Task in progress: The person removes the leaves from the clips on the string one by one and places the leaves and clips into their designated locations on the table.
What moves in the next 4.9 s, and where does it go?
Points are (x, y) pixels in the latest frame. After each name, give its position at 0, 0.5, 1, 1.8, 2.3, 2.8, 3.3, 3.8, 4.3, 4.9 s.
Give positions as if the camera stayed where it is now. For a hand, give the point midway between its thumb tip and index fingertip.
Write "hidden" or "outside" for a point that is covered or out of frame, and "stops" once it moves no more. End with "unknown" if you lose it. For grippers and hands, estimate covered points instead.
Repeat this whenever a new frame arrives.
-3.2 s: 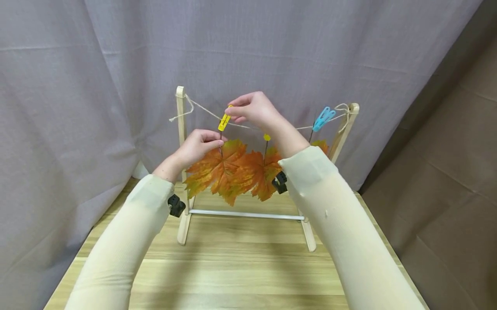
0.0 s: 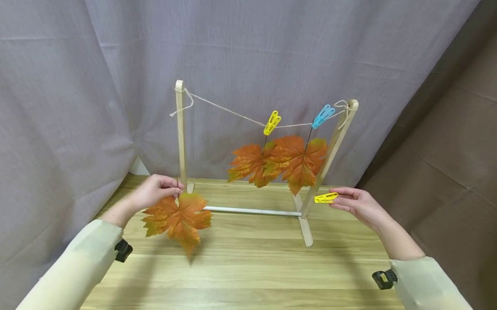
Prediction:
orange maple leaf: (178, 220) (165, 228) (159, 243) (161, 261) (166, 267) (167, 270) (165, 273) stops
yellow clothespin: (326, 198) (319, 216) (317, 233) (311, 247) (312, 254) stops
left hand: (191, 191) (189, 196) (189, 209) (195, 231) (199, 242) (200, 242) (206, 236) (209, 218) (212, 200) (221, 179)
right hand: (339, 196) (330, 216) (330, 230) (324, 249) (325, 255) (326, 256) (328, 236) (328, 210) (329, 187) (324, 161)

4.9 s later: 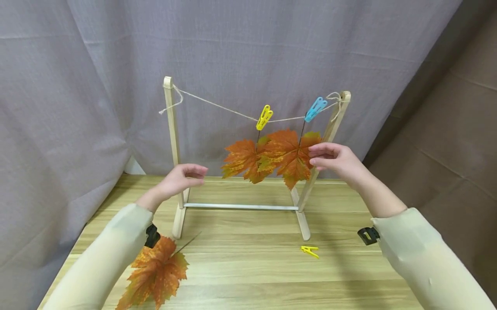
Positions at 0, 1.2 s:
left hand: (215, 177) (247, 134)
right hand: (318, 155) (292, 107)

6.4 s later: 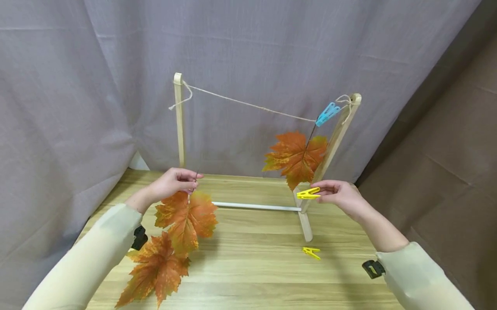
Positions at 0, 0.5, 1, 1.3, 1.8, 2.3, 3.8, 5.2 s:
orange maple leaf: (186, 220) (169, 236) (152, 249) (144, 257) (149, 263) (153, 266) (160, 267) (160, 267)
yellow clothespin: (308, 194) (313, 215) (323, 231) (327, 237) (328, 238) (325, 241) stops
left hand: (209, 181) (197, 196) (185, 211) (180, 220) (177, 228) (177, 230) (190, 189) (261, 139)
right hand: (320, 193) (324, 215) (335, 232) (340, 239) (341, 241) (338, 242) (365, 180) (354, 90)

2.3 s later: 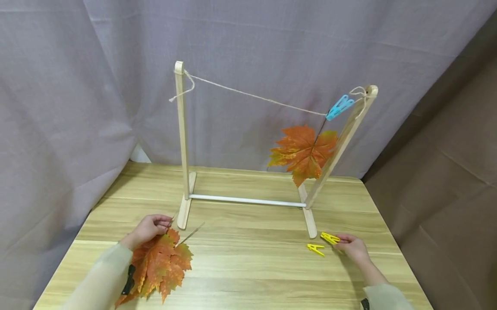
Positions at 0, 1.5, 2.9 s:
left hand: (179, 225) (192, 185) (267, 134)
right hand: (343, 240) (376, 178) (371, 82)

